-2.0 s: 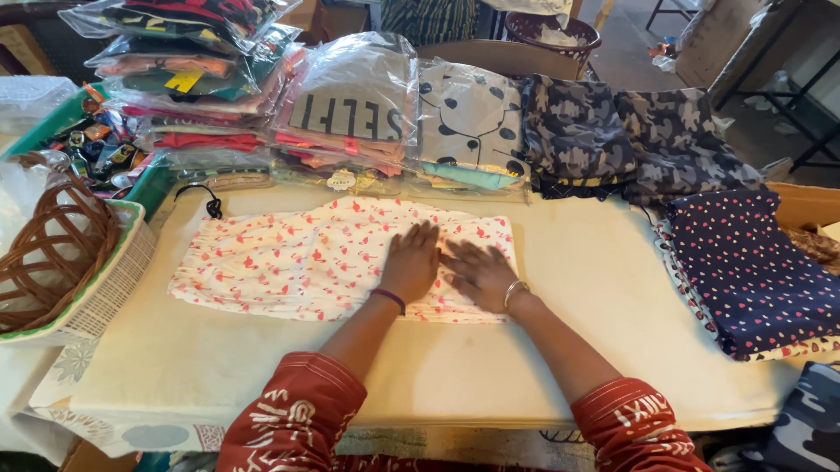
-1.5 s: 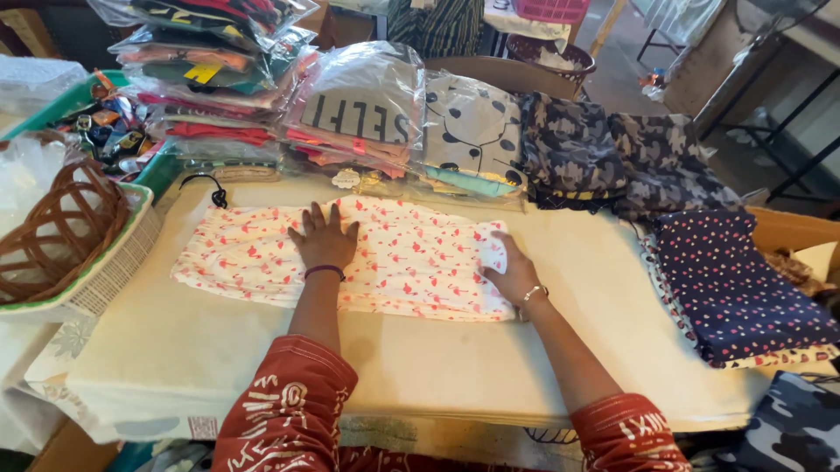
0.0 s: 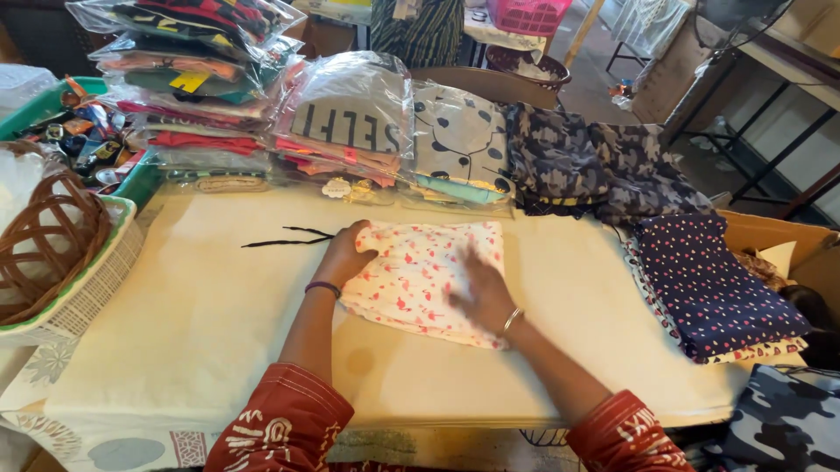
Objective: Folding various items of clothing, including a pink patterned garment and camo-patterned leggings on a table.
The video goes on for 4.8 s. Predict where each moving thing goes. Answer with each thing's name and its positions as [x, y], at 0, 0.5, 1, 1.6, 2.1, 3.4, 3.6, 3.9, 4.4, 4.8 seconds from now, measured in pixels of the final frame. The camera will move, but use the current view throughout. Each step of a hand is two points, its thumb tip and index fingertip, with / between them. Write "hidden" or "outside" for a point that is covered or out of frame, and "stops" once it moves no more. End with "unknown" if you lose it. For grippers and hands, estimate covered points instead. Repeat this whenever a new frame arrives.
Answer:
white garment with pink flamingo print: [423, 279] [422, 277] [424, 278] [463, 250] [473, 259] [469, 263] [509, 243] [726, 216] [786, 174] [718, 248]
left hand: [375, 256]/[364, 220] [447, 276]/[439, 248] [388, 249]/[363, 223] [398, 243]/[374, 215] [442, 285]/[421, 243] [407, 253]/[381, 225] [405, 252]/[379, 224] [405, 255]/[380, 224] [403, 261]/[381, 221] [402, 264]/[380, 221]
right hand: [449, 290]/[462, 244] [440, 296]/[440, 270] [451, 244]/[465, 221] [503, 231]/[514, 202] [437, 258]/[430, 236] [516, 252]/[507, 250] [560, 244]/[542, 233] [747, 243]/[735, 208] [827, 203]/[836, 183] [759, 283]/[773, 273]

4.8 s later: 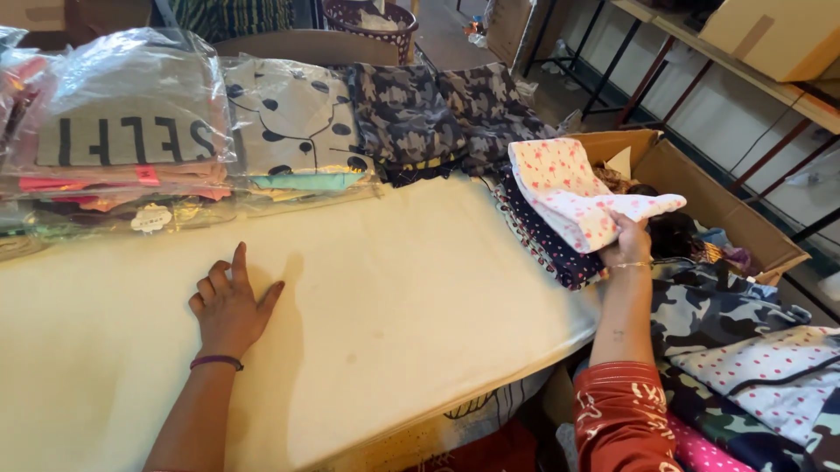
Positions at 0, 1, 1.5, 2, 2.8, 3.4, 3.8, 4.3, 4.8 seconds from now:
white garment with pink flamingo print: [577, 194] [573, 208] [575, 214] stops
grey and black camo leggings: [715, 308] [715, 308] [663, 305] [665, 173] [412, 268] [282, 314] [189, 377] [243, 318] [245, 321]
left hand: [280, 288]/[239, 246] [287, 282]/[260, 257] [282, 281]/[254, 255] [283, 276]/[256, 252] [271, 250]/[284, 248] outside outside [75, 253]/[18, 224] [272, 282]/[242, 274]
right hand: [616, 212]/[625, 200] [593, 201]/[596, 198] [701, 283]/[725, 279] [713, 139]/[716, 121] [445, 279]/[445, 256] [446, 299]/[439, 259] [493, 284]/[489, 284] [431, 240]/[432, 225] [426, 220]/[425, 210]

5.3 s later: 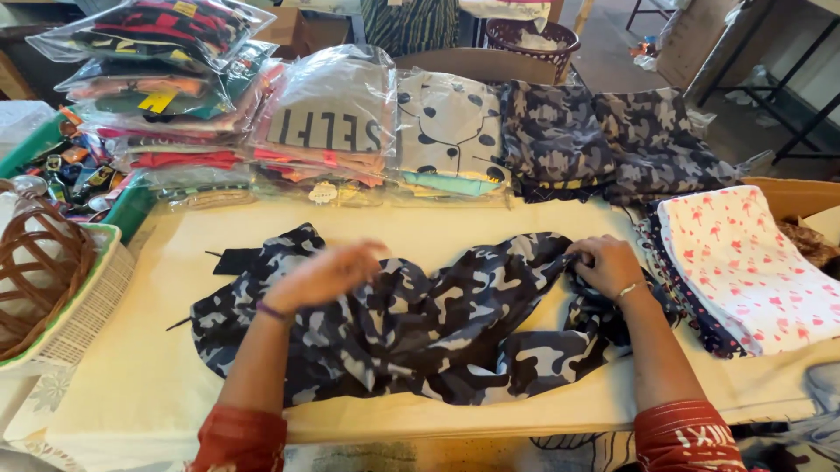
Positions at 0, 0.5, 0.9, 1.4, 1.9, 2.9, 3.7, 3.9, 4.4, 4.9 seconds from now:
grey and black camo leggings: [400, 321] [395, 325] [394, 292] [405, 295] [392, 310] [354, 311] [355, 310] [356, 297] [348, 302] [350, 308]
left hand: [367, 275]/[386, 250] [308, 249]/[290, 233] [277, 239]/[232, 238] [290, 284]/[258, 265] [271, 261]/[245, 234] [253, 245]/[243, 241] [393, 299]/[389, 280] [371, 299]/[386, 292] [367, 264]/[360, 257] [370, 278]/[367, 248]
right hand: [574, 271]/[566, 256] [597, 243]/[585, 227] [647, 236]/[660, 211] [630, 247]/[658, 217] [619, 247]/[645, 206] [560, 266]/[566, 255] [646, 212]/[643, 195] [659, 227]/[645, 212] [587, 229]/[588, 227] [564, 253]/[572, 230]

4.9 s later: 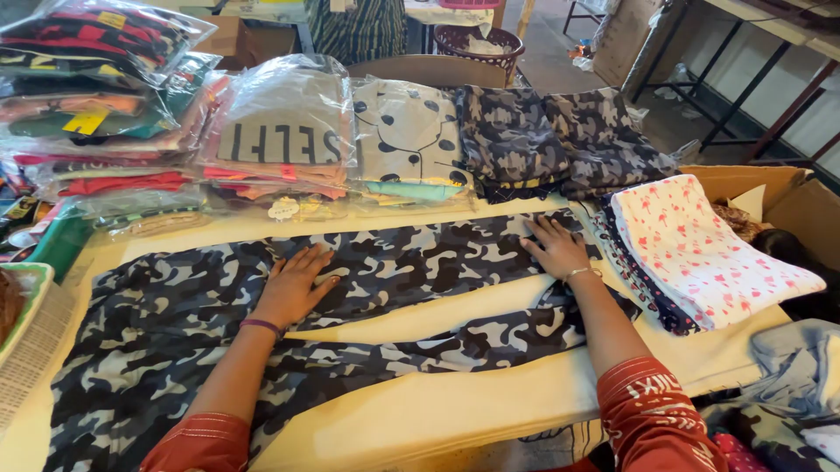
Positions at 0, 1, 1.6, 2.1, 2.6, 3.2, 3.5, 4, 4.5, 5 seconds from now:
grey and black camo leggings: [315, 315] [305, 327] [294, 332] [327, 315] [315, 290] [354, 267] [351, 269] [346, 268] [356, 268] [346, 267]
left hand: [334, 282]/[329, 252] [277, 299]/[246, 252] [262, 445]/[261, 433] [116, 381]/[110, 380] [153, 168]/[142, 188] [263, 240]/[240, 223] [333, 271]/[325, 252] [338, 259]/[335, 253] [324, 239]/[326, 239] [384, 284]/[374, 274]
right hand: [521, 243]/[527, 220] [516, 276]/[508, 253] [540, 275]/[539, 257] [572, 296]/[564, 293] [522, 357]/[504, 323] [524, 260]/[519, 239] [560, 228]/[568, 212] [538, 286]/[525, 259] [581, 223]/[576, 220] [548, 244]/[549, 240]

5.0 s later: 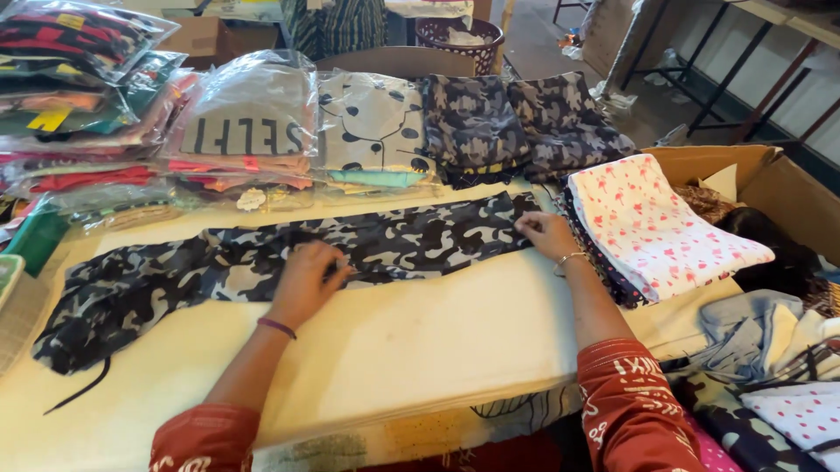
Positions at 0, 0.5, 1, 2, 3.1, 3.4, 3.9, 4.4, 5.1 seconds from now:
grey and black camo leggings: [315, 256] [323, 248] [331, 251] [345, 249] [381, 292] [368, 297] [360, 308] [351, 310] [379, 284]
left hand: [349, 270]/[339, 260] [275, 281]/[274, 271] [291, 256]/[289, 253] [230, 266]/[225, 234] [117, 335]/[113, 319] [149, 455]/[126, 409] [36, 290]/[30, 278] [115, 277]/[121, 269] [158, 337]/[170, 310]
right hand: [517, 227]/[519, 224] [539, 218]/[546, 211] [541, 220]/[556, 211] [549, 210]/[558, 196] [507, 230]/[505, 216] [515, 228]/[518, 216] [522, 227]/[526, 219] [528, 236]/[529, 225] [596, 197]/[597, 190]

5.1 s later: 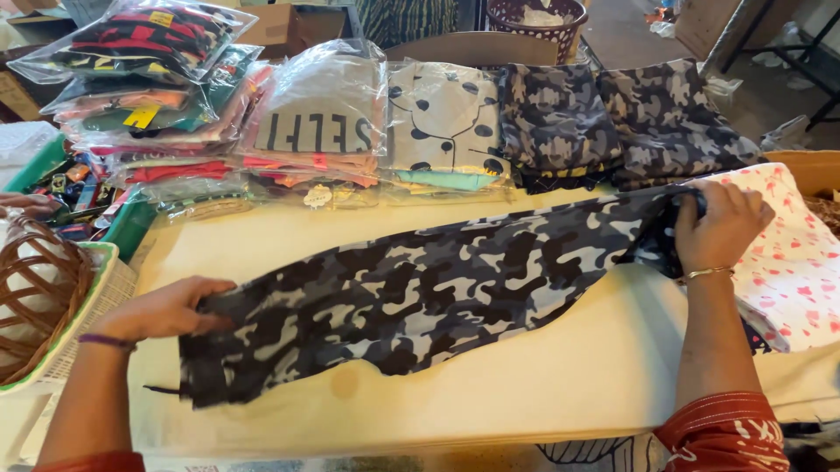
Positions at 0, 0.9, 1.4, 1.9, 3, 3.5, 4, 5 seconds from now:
grey and black camo leggings: [440, 291] [429, 248] [434, 245] [436, 242] [445, 246] [447, 246] [407, 282] [442, 265]
left hand: [230, 327]/[240, 301] [242, 302]/[240, 274] [268, 305]/[279, 278] [350, 293]/[365, 276] [229, 281]/[210, 281] [242, 278]/[216, 285] [59, 254]/[44, 259] [299, 230]/[286, 219]
right hand: [692, 208]/[694, 200] [653, 227]/[650, 220] [675, 230]/[663, 217] [681, 227]/[669, 213] [678, 225]/[667, 209] [675, 222]/[669, 212] [709, 210]/[705, 199] [690, 199]/[709, 180]

